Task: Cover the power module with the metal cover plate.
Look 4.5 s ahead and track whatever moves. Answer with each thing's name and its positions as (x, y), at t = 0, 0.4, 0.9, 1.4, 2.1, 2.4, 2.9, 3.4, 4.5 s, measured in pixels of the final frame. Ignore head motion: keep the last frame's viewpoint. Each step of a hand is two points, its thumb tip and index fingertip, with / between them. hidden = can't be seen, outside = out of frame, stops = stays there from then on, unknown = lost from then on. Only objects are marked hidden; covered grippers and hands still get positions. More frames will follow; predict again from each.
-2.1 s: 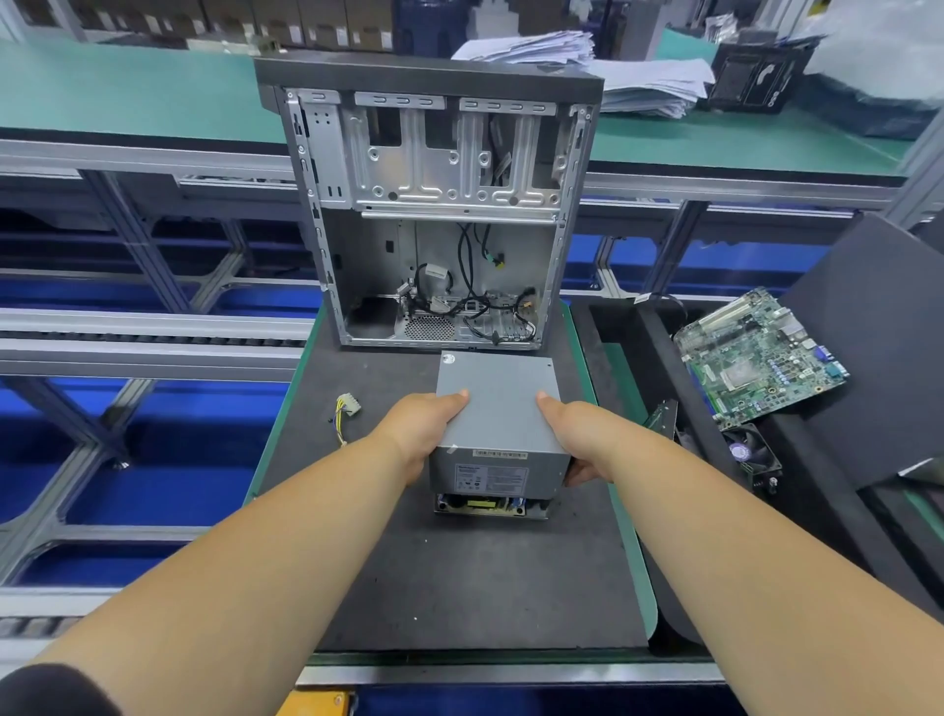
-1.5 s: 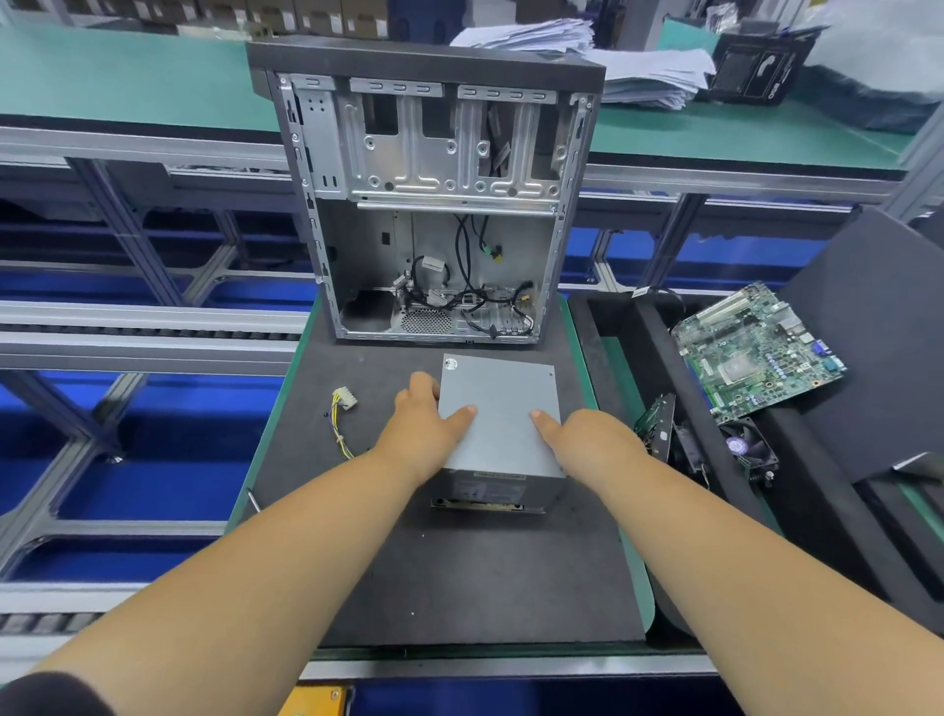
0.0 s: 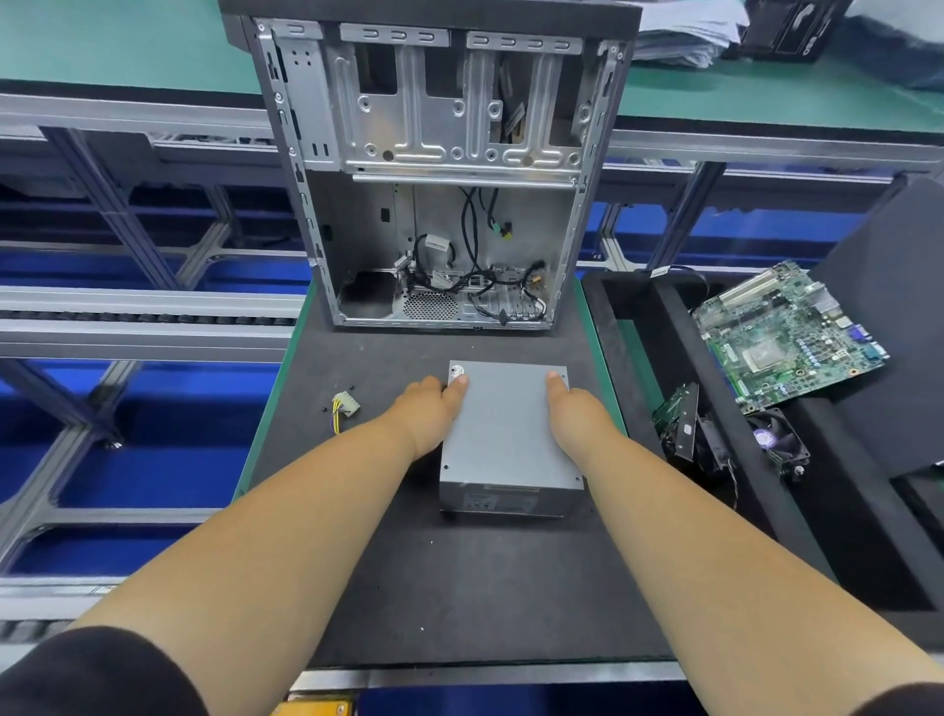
grey power supply with metal cover: (509, 438) (509, 437) (500, 390) (506, 395) (493, 392) (494, 393) (503, 395) (503, 397) (557, 256)
left hand: (460, 373)/(441, 393) (474, 384)/(444, 390) (461, 399)/(446, 346) (477, 421)/(429, 311) (483, 426)/(459, 315) (479, 421)/(460, 319) (476, 426)/(462, 329) (474, 427)/(457, 322) (482, 336)/(477, 309)
right hand: (554, 373)/(562, 402) (545, 373)/(552, 402) (536, 379)/(556, 325) (541, 421)/(557, 352) (495, 403)/(509, 352) (497, 410)/(516, 351) (533, 426)/(548, 342) (536, 425)/(544, 333) (610, 251)/(595, 216)

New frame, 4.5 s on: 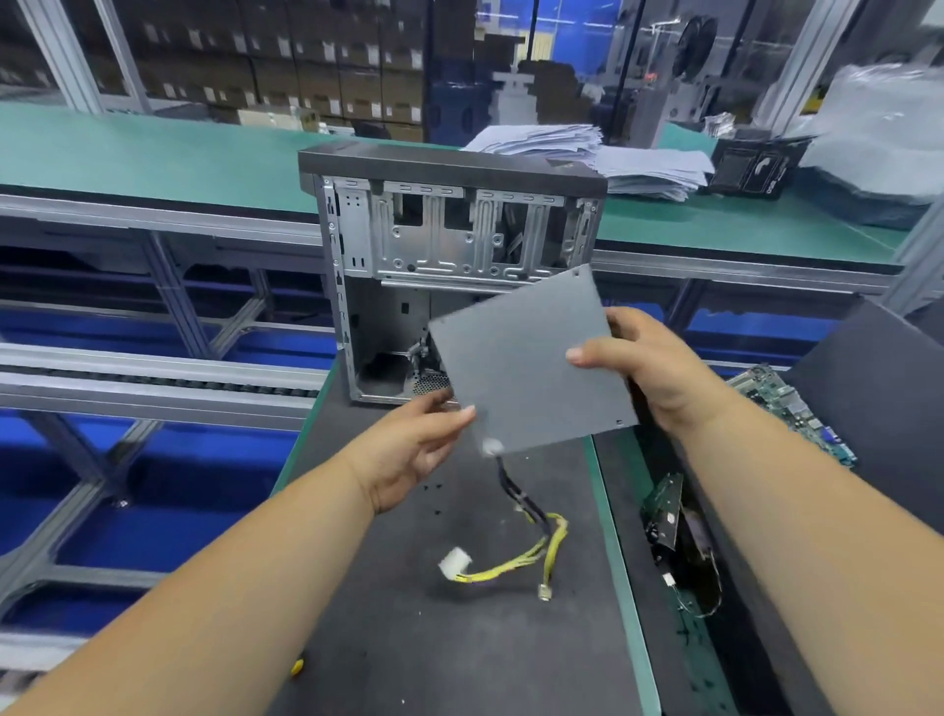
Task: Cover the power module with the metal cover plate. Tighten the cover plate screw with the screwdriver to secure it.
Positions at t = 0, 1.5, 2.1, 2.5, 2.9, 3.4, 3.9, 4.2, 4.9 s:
grey power supply with metal cover: (531, 362) (540, 502) (539, 500) (545, 506) (538, 521) (532, 529) stops
yellow and black screwdriver: (298, 666) (298, 666) (298, 666) (298, 666) (298, 666) (298, 666) (303, 631) (328, 619) (666, 436)
left hand: (473, 419)/(472, 396) (541, 524)/(536, 436) (545, 507)/(522, 428) (528, 485)/(517, 492) (510, 485)/(491, 517) (439, 484)/(432, 503) (277, 573)/(247, 558) (266, 560)/(251, 538) (533, 426)/(514, 389)
right hand: (572, 361)/(568, 329) (569, 518)/(572, 447) (618, 484)/(619, 451) (612, 459)/(601, 469) (578, 464)/(567, 479) (619, 440)/(589, 471) (602, 400)/(567, 416) (611, 410)/(575, 429) (582, 451)/(571, 445)

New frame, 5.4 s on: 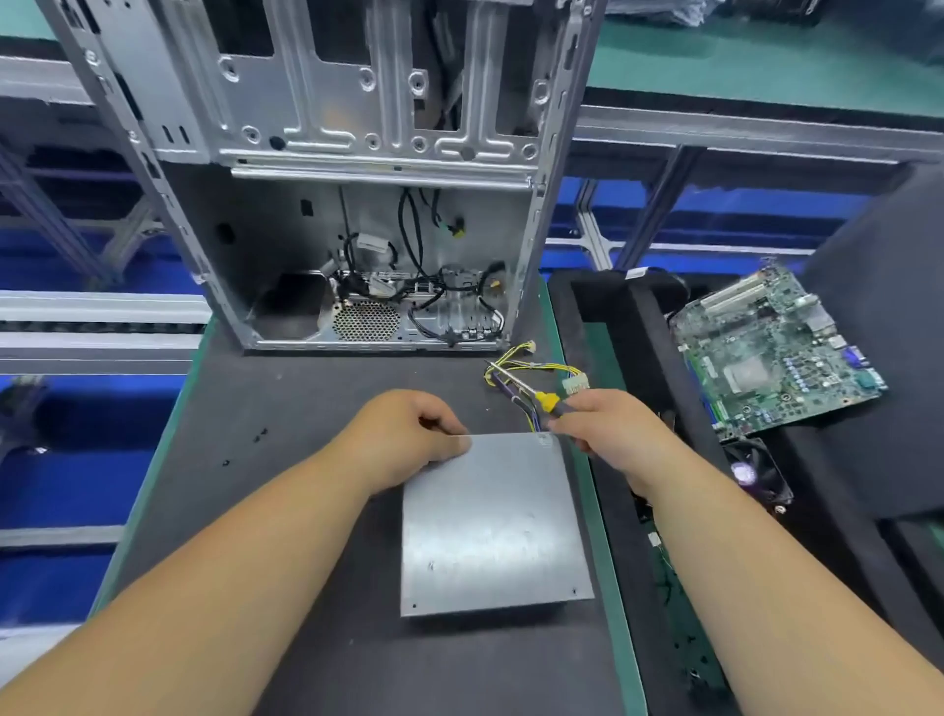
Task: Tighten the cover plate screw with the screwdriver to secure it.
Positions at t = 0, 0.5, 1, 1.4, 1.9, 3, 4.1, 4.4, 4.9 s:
yellow and black screwdriver: (544, 400) (425, 380) (178, 476) (104, 427) (166, 397) (428, 445) (302, 462) (200, 472) (120, 527)
small black screw: (355, 462) (355, 462) (355, 462) (333, 412) (360, 375) (401, 379) (429, 432) stops
left hand: (469, 440)/(465, 441) (317, 408)/(337, 407) (209, 457)/(225, 453) (256, 438)/(274, 437) (336, 378)/(344, 377) (388, 393)/(391, 385) (420, 453)/(421, 436) (425, 435)/(420, 442) (418, 431)/(415, 431)
right hand: (548, 425)/(567, 437) (501, 394)/(503, 384) (358, 428)/(367, 424) (375, 366)/(380, 371) (437, 325)/(439, 340) (509, 300)/(524, 344) (453, 362)/(470, 368) (424, 375)/(436, 367) (386, 328)/(436, 351)

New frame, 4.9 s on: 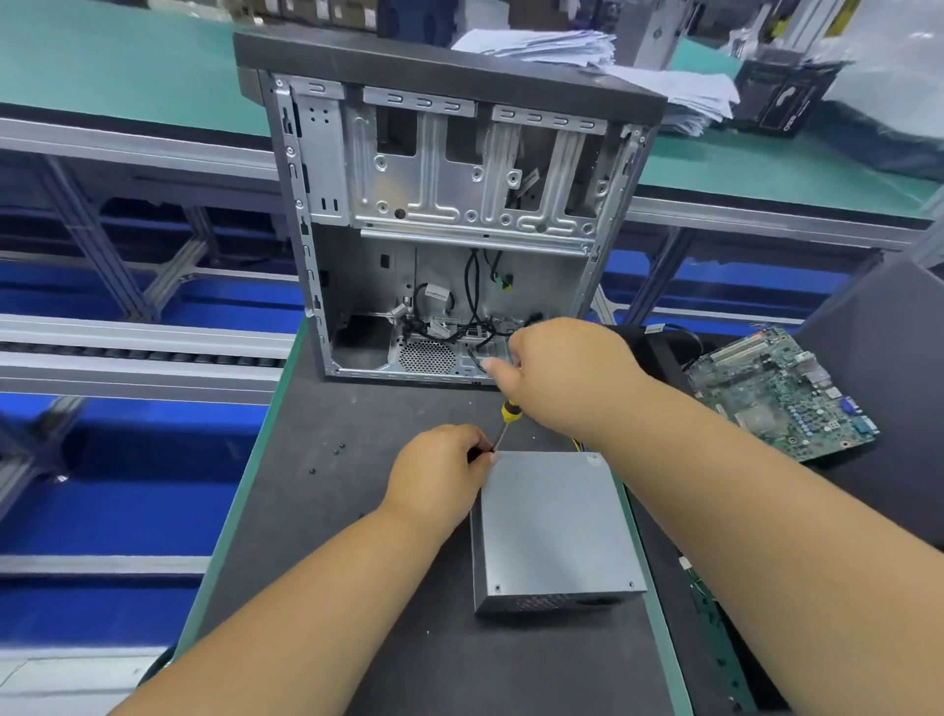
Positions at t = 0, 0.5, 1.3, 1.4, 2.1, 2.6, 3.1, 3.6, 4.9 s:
yellow and black screwdriver: (510, 412) (514, 414) (523, 415) (519, 431) (515, 409) (518, 413) (514, 417) (520, 411) (509, 410)
right hand: (491, 355)/(530, 374) (513, 374)/(518, 364) (495, 360)/(537, 371) (499, 362)/(517, 367) (499, 364)/(525, 367) (499, 346)/(533, 362) (518, 384)/(516, 364) (506, 362)/(538, 366) (504, 377)/(497, 352)

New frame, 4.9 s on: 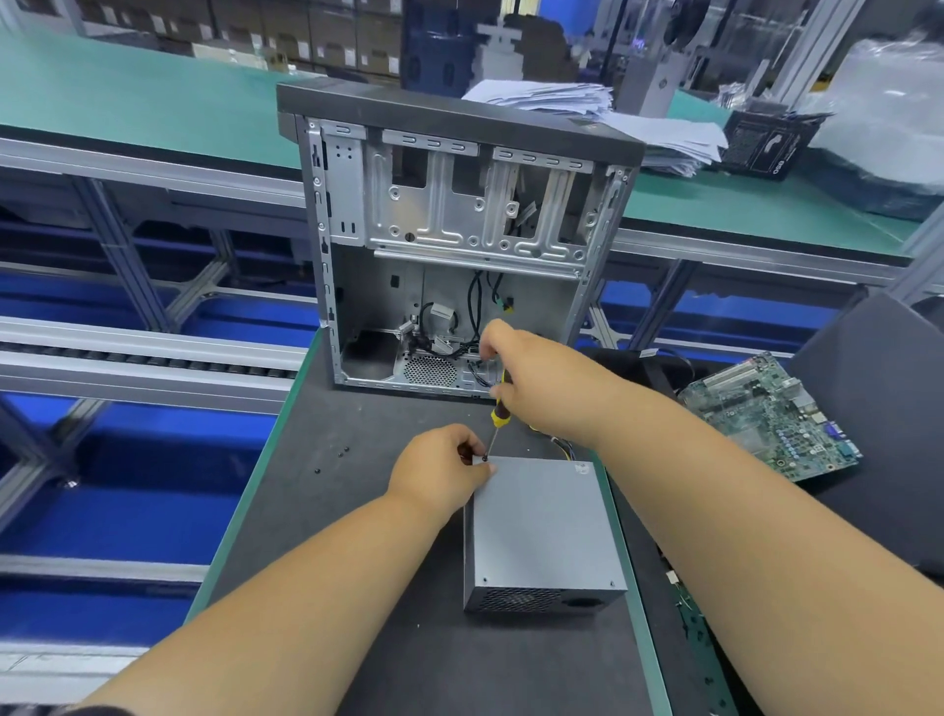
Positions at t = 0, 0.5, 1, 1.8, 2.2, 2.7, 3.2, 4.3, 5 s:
yellow and black screwdriver: (500, 413) (508, 420) (501, 415) (388, 468) (390, 460) (539, 377) (675, 403) (651, 426) (625, 427)
small black screw: hidden hidden hidden (357, 512) (357, 496) (454, 406) (566, 416) (584, 463) (585, 463)
left hand: (493, 463)/(482, 456) (494, 465)/(484, 455) (492, 464)/(480, 462) (318, 482)/(330, 473) (312, 490)/(332, 486) (442, 407)/(454, 405) (573, 420)/(574, 416) (591, 477)/(588, 455) (589, 465)/(584, 463)
right hand: (496, 383)/(491, 360) (485, 366)/(519, 379) (506, 380)/(515, 370) (390, 451)/(396, 453) (397, 445)/(402, 448) (571, 354)/(566, 361) (718, 387)/(702, 391) (652, 408)/(665, 409) (609, 392)/(649, 397)

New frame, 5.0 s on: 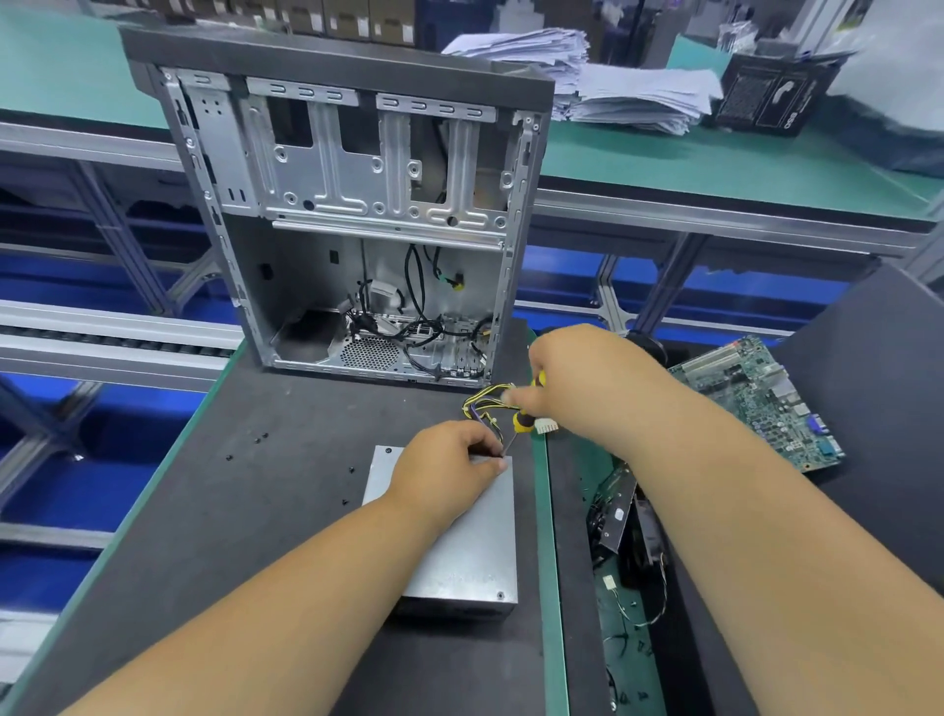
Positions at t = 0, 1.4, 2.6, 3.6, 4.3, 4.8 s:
right hand: (510, 380)/(551, 386) (521, 361)/(536, 352) (517, 388)/(515, 362) (515, 383)/(514, 361) (526, 378)/(519, 364) (495, 359)/(534, 361)

